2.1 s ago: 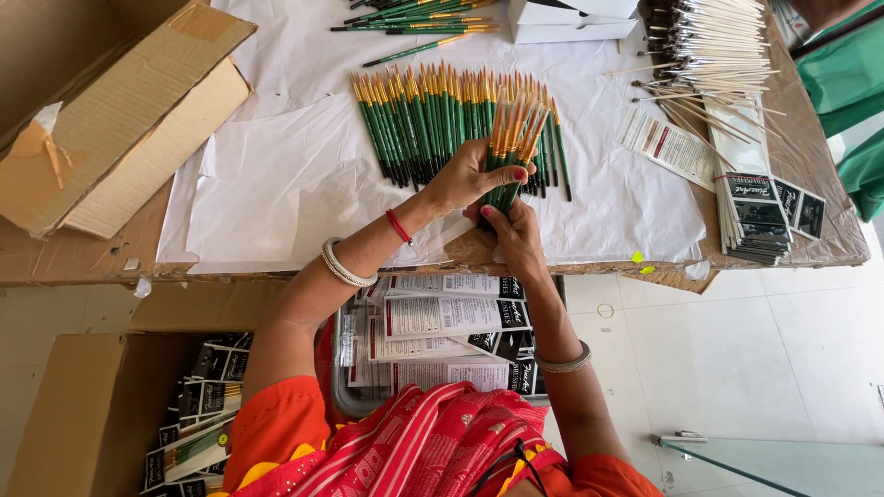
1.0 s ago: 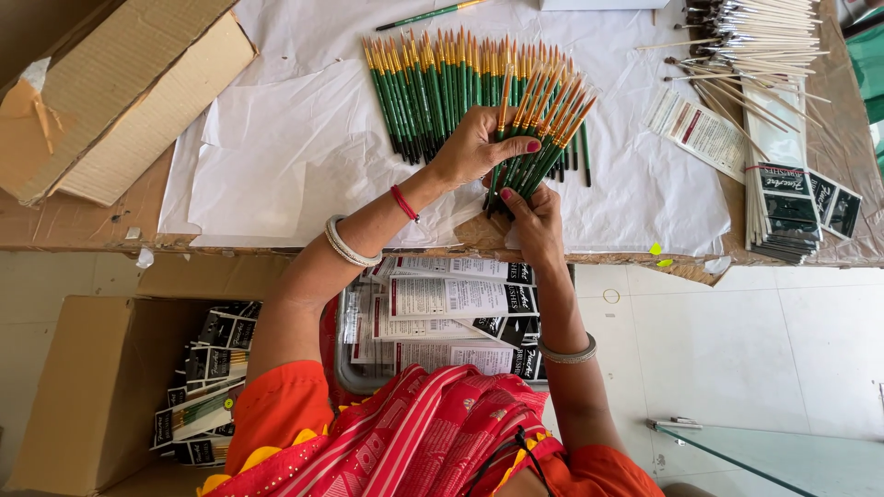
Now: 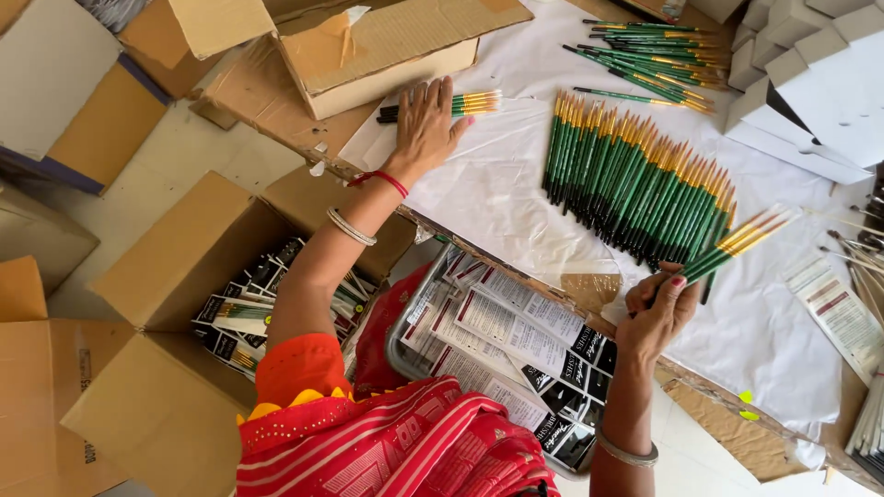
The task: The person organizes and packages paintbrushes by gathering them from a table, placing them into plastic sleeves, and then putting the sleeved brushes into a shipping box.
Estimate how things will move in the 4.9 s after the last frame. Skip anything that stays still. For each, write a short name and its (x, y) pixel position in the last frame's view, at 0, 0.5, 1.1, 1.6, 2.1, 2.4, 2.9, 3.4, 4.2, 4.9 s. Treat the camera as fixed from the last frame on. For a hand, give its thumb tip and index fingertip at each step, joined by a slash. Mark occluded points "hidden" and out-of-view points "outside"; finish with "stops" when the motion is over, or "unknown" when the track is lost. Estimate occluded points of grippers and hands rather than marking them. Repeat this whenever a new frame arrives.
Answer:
long open cardboard box: (366, 34) (354, 22) (393, 13) (389, 43) stops
bunch of green paintbrushes: (711, 258) (762, 239) (770, 239) (646, 255) (636, 256) (633, 261) (634, 254) (634, 249) (674, 249) (644, 252)
single green paintbrush: hidden hidden hidden hidden hidden hidden hidden (624, 224) (588, 122) hidden
left hand: (470, 122)/(445, 80) (411, 71)/(402, 48) (407, 75)/(412, 69) (653, 259)/(672, 233) (677, 251)/(693, 251) (670, 262)/(688, 248) (667, 249)/(684, 244) (636, 226)/(640, 217) (612, 148)/(625, 148) (687, 253)/(699, 251)
right hand: (680, 278)/(663, 268) (741, 240)/(737, 254) (750, 237)/(741, 240) (597, 270)/(589, 263) (587, 277)/(585, 263) (583, 276)/(582, 261) (581, 275)/(582, 260) (580, 274)/(585, 256) (637, 269)/(617, 275) (595, 272)/(593, 261)

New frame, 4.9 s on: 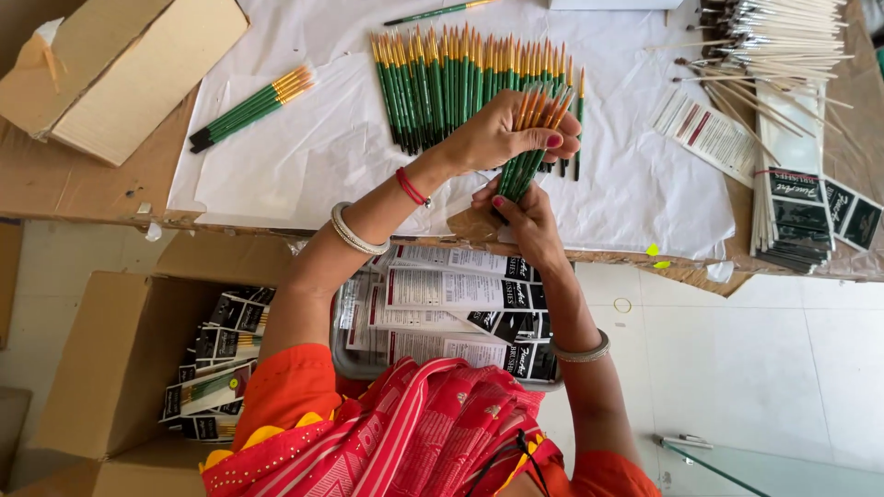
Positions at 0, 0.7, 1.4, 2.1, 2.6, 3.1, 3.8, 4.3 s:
bunch of green paintbrushes: (528, 156) (517, 157) (519, 147) (556, 166) (578, 178) (556, 160) (661, 73) (608, 96)
single green paintbrush: hidden hidden (502, 134) outside outside hidden hidden hidden
left hand: (559, 141)/(573, 132) (546, 137)/(567, 127) (502, 127)/(504, 115) unknown
right hand: (498, 196)/(491, 186) (485, 198)/(477, 181) (486, 193)/(481, 173) (517, 194)/(511, 179) (528, 203)/(521, 192) (524, 186)/(516, 188) (647, 95)/(640, 106) (590, 114)/(616, 127)

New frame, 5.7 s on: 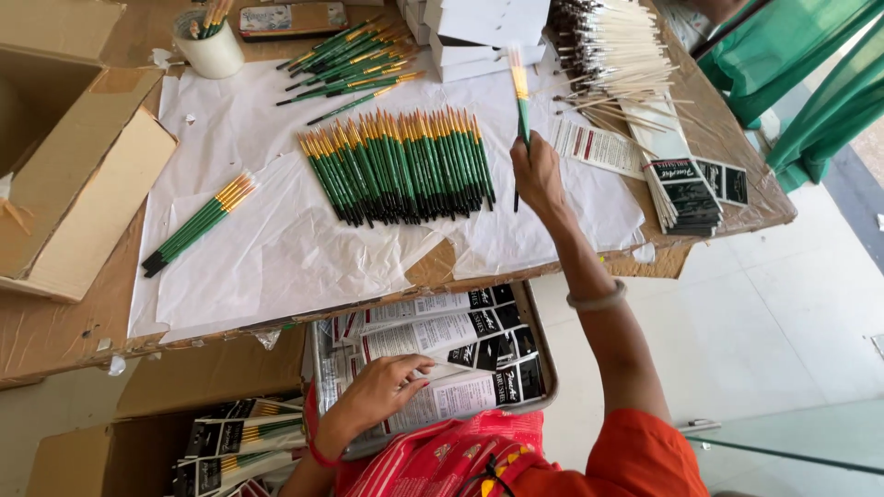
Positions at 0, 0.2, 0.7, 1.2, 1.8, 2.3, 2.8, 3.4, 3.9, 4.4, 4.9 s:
bunch of green paintbrushes: (522, 124) (493, 199) (447, 208) (437, 196) (429, 198) (425, 229) (441, 204) (451, 199) (437, 193) (290, 237) (180, 293)
left hand: (428, 381)/(432, 362) (403, 302)/(408, 284) (462, 204)/(469, 195) (440, 179)/(456, 170) (444, 189)/(447, 167) unknown
right hand: (516, 140)/(519, 156) (460, 218)/(457, 211) (429, 253)/(423, 246) (433, 256)/(426, 239) (426, 258)/(420, 239) (423, 251)/(414, 233) (431, 251)/(426, 228) (442, 249)/(435, 228) (437, 244)/(438, 230) (447, 219)/(442, 204) (472, 182)/(465, 169)

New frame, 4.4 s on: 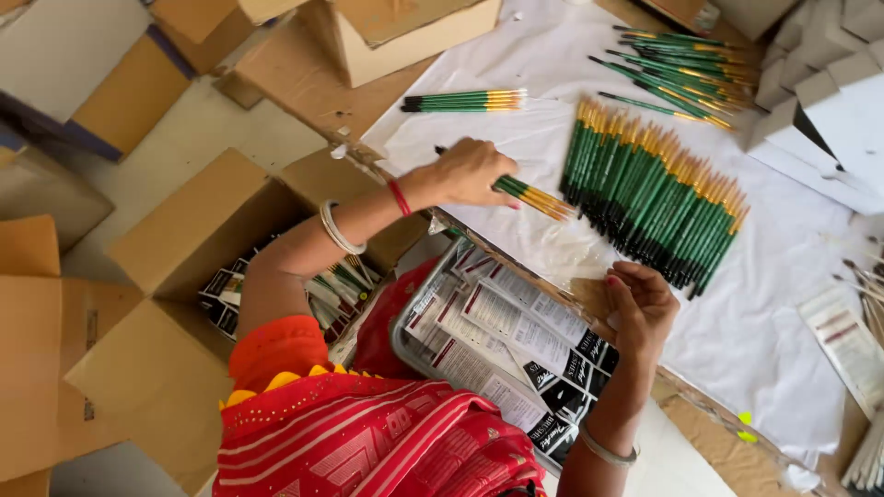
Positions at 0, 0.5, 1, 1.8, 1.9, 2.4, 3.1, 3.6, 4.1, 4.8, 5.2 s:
bunch of green paintbrushes: (508, 185) (405, 153) (433, 142) (411, 146) stops
bunch of green paintbrushes: hidden hidden (686, 257) (630, 287) (643, 287) (652, 279) (643, 273) (642, 271) (644, 274) (647, 275) (643, 263)
left hand: (514, 212)/(492, 189) (424, 178)/(405, 139) (432, 161)/(428, 123) (645, 270)/(671, 256) (668, 298)/(684, 289) (667, 289)/(677, 286) (672, 285)/(682, 282) (670, 285)/(684, 281) (671, 287)/(677, 273) (672, 278)/(676, 265) (668, 270)/(670, 265)
right hand: (614, 281)/(622, 266) (666, 275)/(672, 261) (688, 231)/(708, 246) (604, 285)/(603, 280) (579, 288)/(577, 282) (591, 292)/(600, 273) (586, 293)/(598, 275) (587, 294)/(598, 274) (587, 294)/(595, 277) (591, 292)/(602, 273) (591, 286)/(600, 266)

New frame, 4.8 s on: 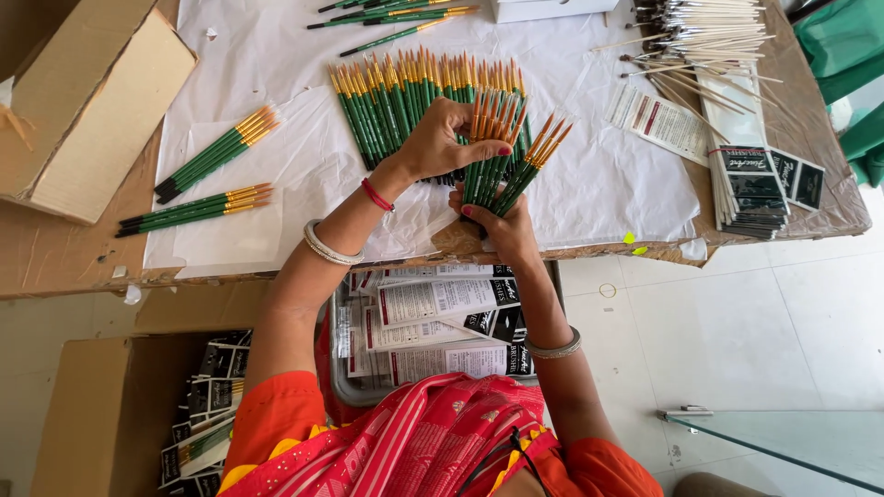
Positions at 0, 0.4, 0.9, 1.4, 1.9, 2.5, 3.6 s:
bunch of green paintbrushes: (486, 166) (472, 160) (464, 159) (352, 172) (275, 200) (277, 202) (283, 194)
bunch of green paintbrushes: (522, 179) (518, 174) (513, 170) (537, 154) (530, 135) (529, 98) (495, 167)
left hand: (504, 154)/(503, 138) (496, 149)/(499, 141) (487, 144)/(495, 143) (408, 146)/(409, 164) (338, 184)/(296, 175) (322, 190)/(293, 168) (523, 158)/(522, 146)
right hand: (464, 209)/(460, 187) (458, 206)/(452, 183) (456, 201)/(450, 181) (482, 172)/(474, 168) (523, 164)/(500, 164) (515, 105)/(540, 123) (471, 207)/(461, 200)

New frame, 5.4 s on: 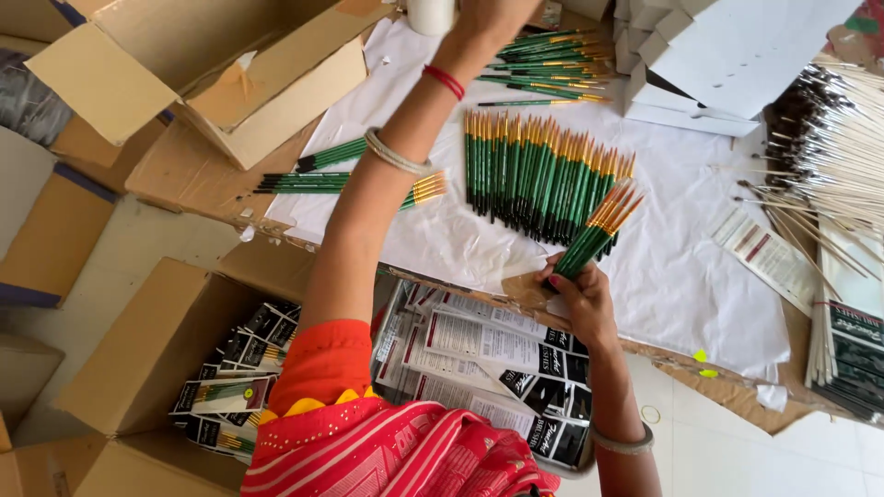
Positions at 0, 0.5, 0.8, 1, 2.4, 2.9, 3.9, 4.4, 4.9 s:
bunch of green paintbrushes: (587, 244) (595, 261) (592, 254) (581, 251) (560, 233) (529, 209) (427, 240) (431, 247) (423, 240)
bunch of green paintbrushes: hidden hidden hidden hidden hidden hidden (596, 209) (617, 212) hidden
right hand: (554, 276)/(553, 261) (559, 288)/(555, 271) (555, 281)/(552, 266) (547, 282)/(545, 266) (525, 268)/(523, 250) (521, 275)/(523, 254) (597, 213)/(605, 207) (608, 200)/(618, 205) unknown

